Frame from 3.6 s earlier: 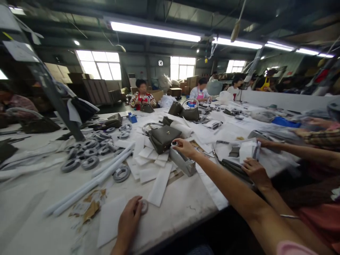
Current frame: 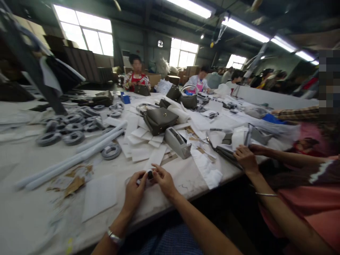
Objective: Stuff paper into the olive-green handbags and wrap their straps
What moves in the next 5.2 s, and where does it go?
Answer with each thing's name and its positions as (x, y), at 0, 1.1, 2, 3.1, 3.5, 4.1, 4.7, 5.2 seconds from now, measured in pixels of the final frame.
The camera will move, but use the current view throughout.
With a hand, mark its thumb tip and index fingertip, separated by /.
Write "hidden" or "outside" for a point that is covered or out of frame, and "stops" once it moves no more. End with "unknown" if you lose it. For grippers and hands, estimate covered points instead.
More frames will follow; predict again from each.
small clear tape roll: (129, 183) (129, 183) (130, 183) (145, 175) (144, 176) (143, 179) (143, 182) (142, 178)
black tape dispenser spool: (150, 175) (156, 169) (156, 171) (149, 176) (148, 177) (146, 181) (146, 181) (144, 179)
empty white tape core: (149, 174) (75, 221) hidden hidden hidden hidden hidden hidden
left hand: (148, 174)/(147, 174) (77, 217)/(86, 208) (136, 188)/(134, 175) (148, 181)/(145, 169) (149, 183)/(146, 171) (146, 187)/(145, 174) (146, 190)/(144, 176) (146, 185)/(147, 174)
right hand: (152, 173)/(150, 166) (154, 174)/(155, 165) (155, 172)/(155, 165) (150, 180)/(150, 172) (150, 181)/(149, 173) (148, 184)/(147, 179) (147, 185)/(146, 180) (148, 181)/(145, 176)

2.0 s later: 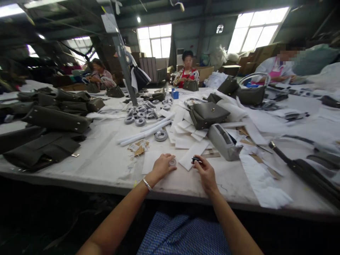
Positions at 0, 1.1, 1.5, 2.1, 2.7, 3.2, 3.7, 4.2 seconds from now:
small clear tape roll: (172, 162) (185, 160) (185, 161) stops
black tape dispenser spool: (195, 161) (189, 162) (188, 163) (186, 165) stops
left hand: (177, 168)/(177, 158) (188, 166)/(186, 156) (188, 168)/(186, 157) (185, 170)/(185, 160) (185, 172)/(184, 161) (186, 168)/(187, 160) (185, 165)/(182, 158) (183, 166)/(182, 162)
right hand: (195, 161)/(196, 156) (190, 166)/(190, 160) (189, 166)/(189, 160) (187, 168)/(186, 164) (186, 169)/(185, 164) (188, 166)/(186, 161) (188, 165)/(189, 162) (186, 168)/(188, 164)

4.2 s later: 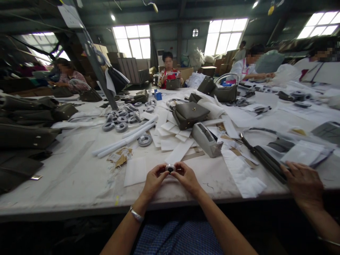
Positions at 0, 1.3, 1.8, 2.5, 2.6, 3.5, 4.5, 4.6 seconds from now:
small clear tape roll: (170, 168) (168, 167) (169, 170) (172, 169) (172, 169) (201, 167) (203, 179) (202, 179)
black tape dispenser spool: (170, 169) (169, 169) (169, 171) (172, 170) (172, 170) (203, 169) (204, 181) (203, 181)
left hand: (169, 172)/(167, 167) (168, 170)/(166, 168) (170, 171)/(168, 169) (172, 171)/(169, 169) (172, 171)/(169, 168) (199, 175)/(196, 167) (196, 177)/(197, 176) (195, 176)/(196, 176)
right hand: (172, 173)/(174, 168) (203, 147)/(206, 137) (215, 154)/(216, 147) (216, 143)/(218, 143) (221, 148)/(221, 148) (198, 172)/(199, 158) (196, 190)/(195, 170) (196, 191)/(194, 170)

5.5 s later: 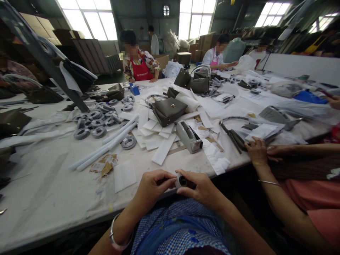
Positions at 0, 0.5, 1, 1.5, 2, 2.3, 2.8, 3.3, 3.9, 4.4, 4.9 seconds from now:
small clear tape roll: (181, 181) (181, 177) (187, 164) (189, 125) (188, 126) (187, 126) (188, 126) (188, 126) (191, 131) (188, 126) (187, 127)
black tape dispenser spool: (183, 181) (183, 177) (187, 164) (189, 126) (188, 128) (187, 128) hidden hidden (190, 132) (188, 127) hidden
left hand: (175, 180)/(176, 180) (176, 178)/(176, 175) (181, 160)/(180, 164) (187, 125)/(187, 127) (188, 124)/(186, 125) (188, 126)/(185, 126) (196, 134)/(192, 135) (195, 137)/(195, 138) (192, 127)/(189, 129) (188, 122)/(185, 124) (189, 125)/(185, 127)
right hand: (178, 192)/(176, 172) (178, 185)/(176, 168) (187, 174)/(182, 160) (192, 133)/(185, 124) (189, 133)/(185, 126) (189, 133)/(183, 127) (202, 139)/(198, 133) (208, 143)/(203, 139) (193, 138)/(187, 133) (188, 131)/(185, 125) (189, 132)/(185, 128)

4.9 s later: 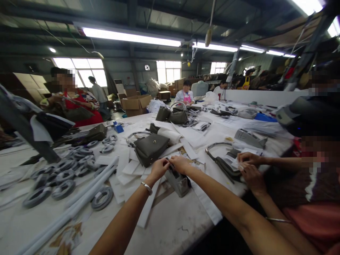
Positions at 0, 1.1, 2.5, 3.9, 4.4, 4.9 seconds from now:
left hand: (171, 163)/(169, 164) (179, 173)/(176, 175) (172, 232)/(176, 226) (200, 229)/(199, 223) (202, 227)/(204, 229) (193, 222)/(193, 225)
right hand: (174, 169)/(169, 164) (207, 201)/(201, 194) (185, 183)/(186, 187) (201, 239)/(198, 228) (206, 225)/(205, 222) (231, 219)/(223, 213)

